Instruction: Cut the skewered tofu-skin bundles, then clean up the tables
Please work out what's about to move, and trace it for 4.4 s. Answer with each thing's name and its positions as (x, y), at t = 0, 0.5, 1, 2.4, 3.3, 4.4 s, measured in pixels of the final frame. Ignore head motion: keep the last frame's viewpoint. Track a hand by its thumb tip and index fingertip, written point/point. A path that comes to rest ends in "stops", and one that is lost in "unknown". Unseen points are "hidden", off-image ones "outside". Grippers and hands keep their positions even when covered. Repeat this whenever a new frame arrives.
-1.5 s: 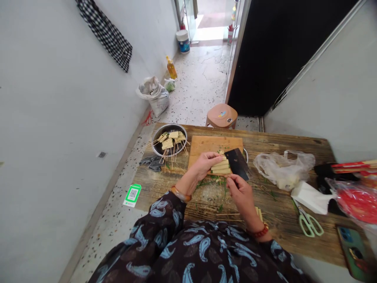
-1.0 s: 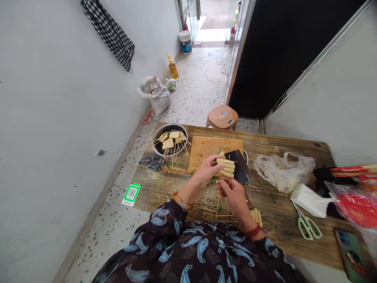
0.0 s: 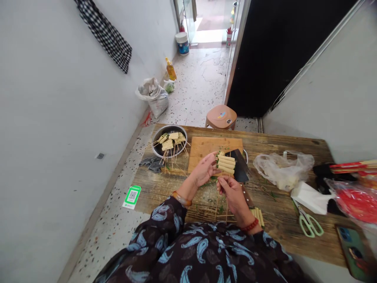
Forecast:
black cleaver with wooden handle: (240, 167) (240, 167) (236, 160) (218, 159) (217, 160) (235, 163)
skewered tofu-skin bundle: (226, 164) (214, 162) hidden (213, 168) (213, 168) (209, 166)
left hand: (217, 158)/(220, 155) (212, 163)/(215, 161) unknown
right hand: (220, 179)/(218, 181) (228, 183)/(228, 178) (238, 184)/(242, 179) (237, 177)/(233, 172) (232, 175)/(230, 173) (243, 186)/(242, 184)

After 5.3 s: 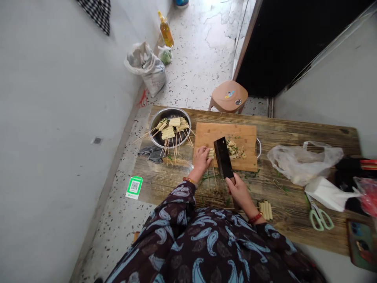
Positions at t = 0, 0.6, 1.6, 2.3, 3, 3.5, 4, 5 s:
black cleaver with wooden handle: (223, 158) (219, 156) (226, 148) (227, 163) (226, 166) (227, 165) (236, 159) (314, 197)
skewered tofu-skin bundle: (211, 153) (209, 153) (208, 153) (207, 156) (162, 137) (165, 134) (168, 132) (168, 132)
skewered tofu-skin bundle: (266, 210) (266, 210) (266, 210) (266, 210) (266, 210) (266, 210) (266, 210) (268, 201)
left hand: (212, 159)/(211, 149) (211, 158)/(210, 150) (206, 157)/(205, 149) (213, 171)/(213, 173) (166, 143)/(170, 145) (162, 136)/(162, 139) unknown
right hand: (227, 179)/(226, 178) (221, 176)/(221, 174) (225, 167)/(226, 170) (228, 181)/(231, 185) (229, 185)/(231, 188) (227, 183)/(229, 185) (237, 179)/(238, 183) (306, 220)/(302, 224)

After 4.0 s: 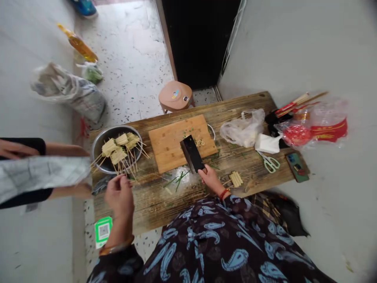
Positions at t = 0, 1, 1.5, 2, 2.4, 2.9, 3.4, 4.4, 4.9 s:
black cleaver with wooden handle: (192, 153) (255, 155) (204, 154) (194, 150) (196, 150) (180, 155) (177, 155) stops
skewered tofu-skin bundle: (236, 179) (232, 175) (179, 165) (179, 160) (180, 159) stops
right hand: (199, 171)/(202, 173) (256, 175)/(256, 179) (215, 170)/(216, 171) (204, 162)/(209, 164) (208, 161)/(210, 160) (200, 155)/(200, 154) (197, 153)/(198, 153) (196, 152)/(198, 152) (193, 152)/(195, 153)

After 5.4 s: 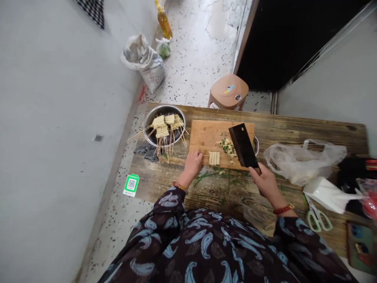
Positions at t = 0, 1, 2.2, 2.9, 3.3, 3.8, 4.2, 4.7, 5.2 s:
black cleaver with wooden handle: (243, 146) (226, 156) (222, 153) (226, 148) (224, 153) (223, 151) (221, 152) (217, 149) (246, 149)
left hand: (202, 160)/(204, 157) (215, 167)/(215, 154) (216, 168)/(216, 153) (214, 164)/(215, 151) (211, 164)/(211, 152) unknown
right hand: (250, 169)/(252, 172) (231, 178)/(232, 180) (228, 173)/(230, 175) (230, 168)/(231, 170) (231, 174)/(233, 176) (230, 172)/(233, 175) (228, 173)/(229, 173) (224, 169)/(225, 167) (244, 172)/(246, 178)

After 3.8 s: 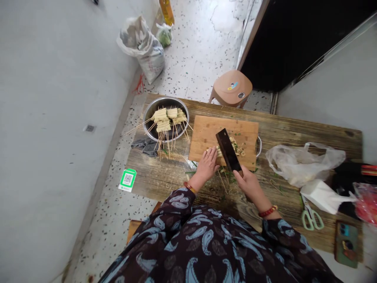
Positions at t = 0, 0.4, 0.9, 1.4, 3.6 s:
black cleaver with wooden handle: (228, 150) (226, 151) (221, 147) (252, 149) (240, 172)
skewered tofu-skin bundle: (214, 153) (213, 154) (213, 153) (213, 154) (143, 115)
right hand: (234, 172)/(236, 175) (232, 172)/(233, 173) (227, 168)/(228, 166) (250, 172)/(250, 178) (234, 189)/(232, 194)

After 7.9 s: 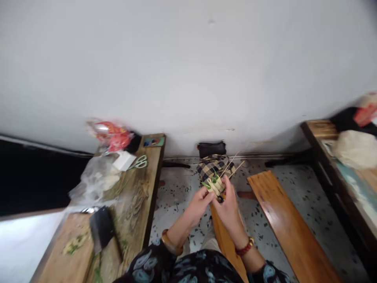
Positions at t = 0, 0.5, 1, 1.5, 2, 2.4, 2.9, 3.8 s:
black cleaver with wooden handle: (103, 228) (103, 228) (103, 228) (103, 228) (106, 234) (109, 238) (106, 233) (89, 250)
skewered tofu-skin bundle with greens: (215, 186) (107, 243) outside outside outside outside outside outside
left hand: (216, 193)/(219, 185) (100, 246)/(111, 242) outside outside outside outside outside outside
right hand: (214, 194)/(225, 177) (128, 243)/(126, 225) outside outside unknown

